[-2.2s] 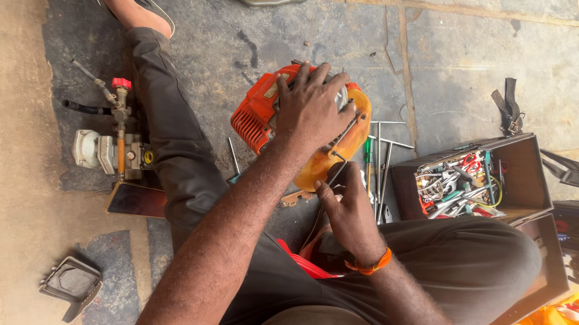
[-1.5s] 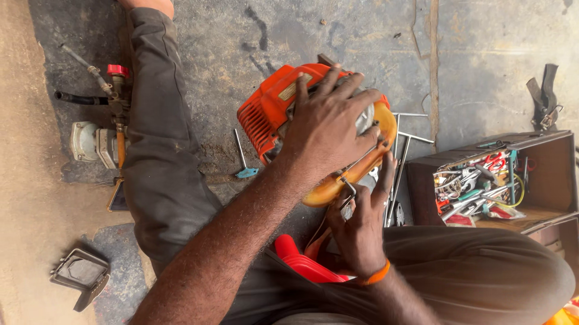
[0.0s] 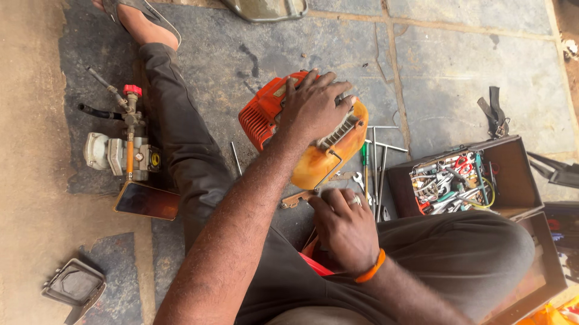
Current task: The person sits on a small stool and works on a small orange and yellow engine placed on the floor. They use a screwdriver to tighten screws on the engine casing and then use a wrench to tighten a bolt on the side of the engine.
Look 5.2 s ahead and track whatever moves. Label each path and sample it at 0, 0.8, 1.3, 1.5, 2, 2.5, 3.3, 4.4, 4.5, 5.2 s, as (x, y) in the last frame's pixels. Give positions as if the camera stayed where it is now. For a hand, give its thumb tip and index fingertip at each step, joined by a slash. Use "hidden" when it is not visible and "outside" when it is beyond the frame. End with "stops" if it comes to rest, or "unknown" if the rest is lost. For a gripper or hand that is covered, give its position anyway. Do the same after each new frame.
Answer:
L-shaped hex key wrench: (337, 164) (335, 159) (333, 161) (333, 160) (369, 136) (363, 133) (366, 137) (372, 133) (370, 134) (358, 131)
left hand: (352, 100)/(348, 83) (349, 104)/(343, 86) (348, 105)/(343, 86) (347, 105)/(341, 88) (348, 111)/(342, 89) (349, 112)/(342, 90) (349, 113)/(345, 91) (348, 112)/(343, 91) (348, 110)/(342, 91) (334, 98)/(327, 85)
right hand: (317, 209)/(311, 193) (340, 169)/(343, 162) (343, 172)/(341, 161) (341, 170)/(343, 161) (378, 136)/(367, 146) (366, 133)/(358, 145) (345, 161)/(363, 150) (386, 124)/(384, 125) (378, 128)/(370, 129) (355, 130)/(363, 126)

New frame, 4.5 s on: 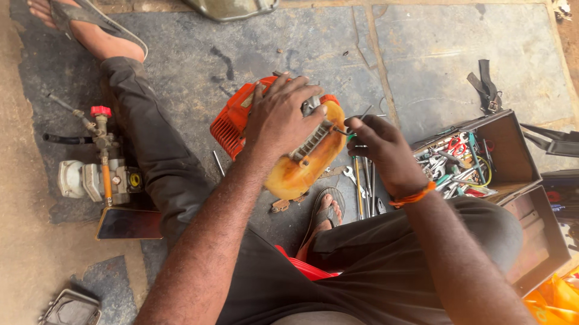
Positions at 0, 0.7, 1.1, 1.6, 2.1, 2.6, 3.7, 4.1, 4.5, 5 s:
L-shaped hex key wrench: (348, 133) (336, 131) (329, 130) (341, 133) (343, 137) (337, 133) (348, 141) (341, 133) stops
left hand: (323, 110)/(316, 89) (306, 99)/(297, 86) (315, 99)/(298, 79) (318, 109)/(294, 77) (312, 138)/(294, 87) (310, 146)/(296, 89) (306, 149)/(295, 90) stops
right hand: (356, 126)/(348, 128) (331, 131)/(341, 124) (309, 142)/(315, 142) (343, 143)/(351, 129) (352, 131)/(341, 154) (346, 145)/(336, 129) (367, 131)/(353, 151) (340, 140)/(349, 135) (365, 124)/(344, 152) (342, 147)/(350, 138)

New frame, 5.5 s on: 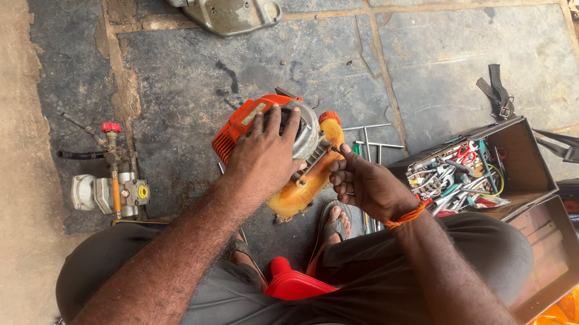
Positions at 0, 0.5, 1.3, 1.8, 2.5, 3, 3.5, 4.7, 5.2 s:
L-shaped hex key wrench: (337, 151) (343, 155) (343, 154) (346, 149) (341, 155) (348, 157) (343, 155) stops
right hand: (350, 147)/(335, 170) (345, 163)/(348, 158) (344, 159)/(357, 165) (338, 155)/(342, 162) (343, 156)/(334, 167) (355, 153)/(348, 178) (346, 164)/(353, 152) (362, 145)/(379, 143) (347, 190)/(329, 166)

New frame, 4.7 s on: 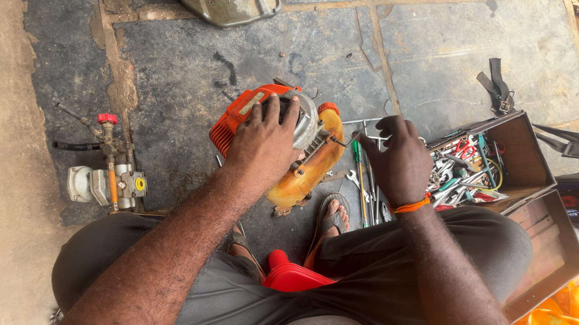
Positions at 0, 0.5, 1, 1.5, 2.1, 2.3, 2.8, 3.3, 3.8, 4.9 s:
right hand: (361, 136)/(378, 134) (345, 181)/(327, 157) (340, 189)/(321, 160) (348, 180)/(335, 157) (347, 183)/(337, 137) (338, 191)/(322, 163) (350, 179)/(339, 156) (349, 141)/(348, 145) (338, 170)/(332, 142) (331, 159)/(352, 146)

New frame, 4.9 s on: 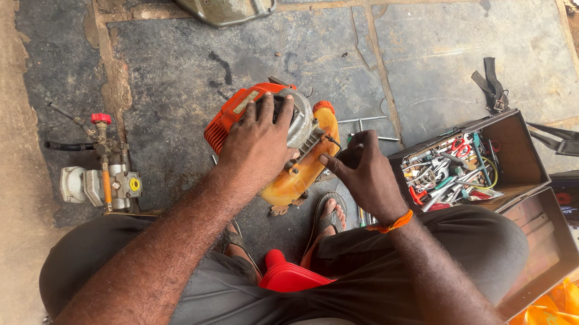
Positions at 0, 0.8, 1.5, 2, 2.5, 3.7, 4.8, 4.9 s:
right hand: (326, 157)/(347, 144) (351, 140)/(330, 170) (364, 132)/(333, 168) (335, 157)/(345, 144) (344, 139)/(329, 156) (349, 153)/(361, 134) (358, 138)/(355, 134) (359, 139)/(340, 155)

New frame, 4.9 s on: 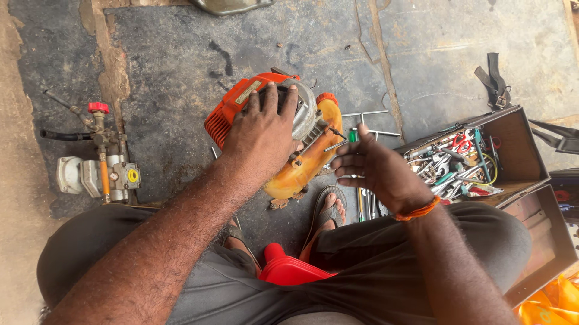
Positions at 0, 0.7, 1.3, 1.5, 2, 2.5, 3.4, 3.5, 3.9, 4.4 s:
L-shaped hex key wrench: (344, 139) (344, 136) (343, 141) (343, 140) (344, 135) (342, 135) (303, 195) stops
small dark bolt: (334, 131) (334, 130) (333, 130) (334, 131) (333, 129) (334, 129) (335, 130) (337, 131) (331, 132) (345, 143)
right hand: (363, 132)/(343, 148) (371, 129)/(354, 141) (349, 144)/(347, 118) (365, 127)/(348, 140) (348, 145)/(352, 129) (362, 129)/(340, 150) (336, 145)/(334, 143) (335, 140)/(341, 134) (332, 139)/(335, 136) (350, 142)/(343, 143)

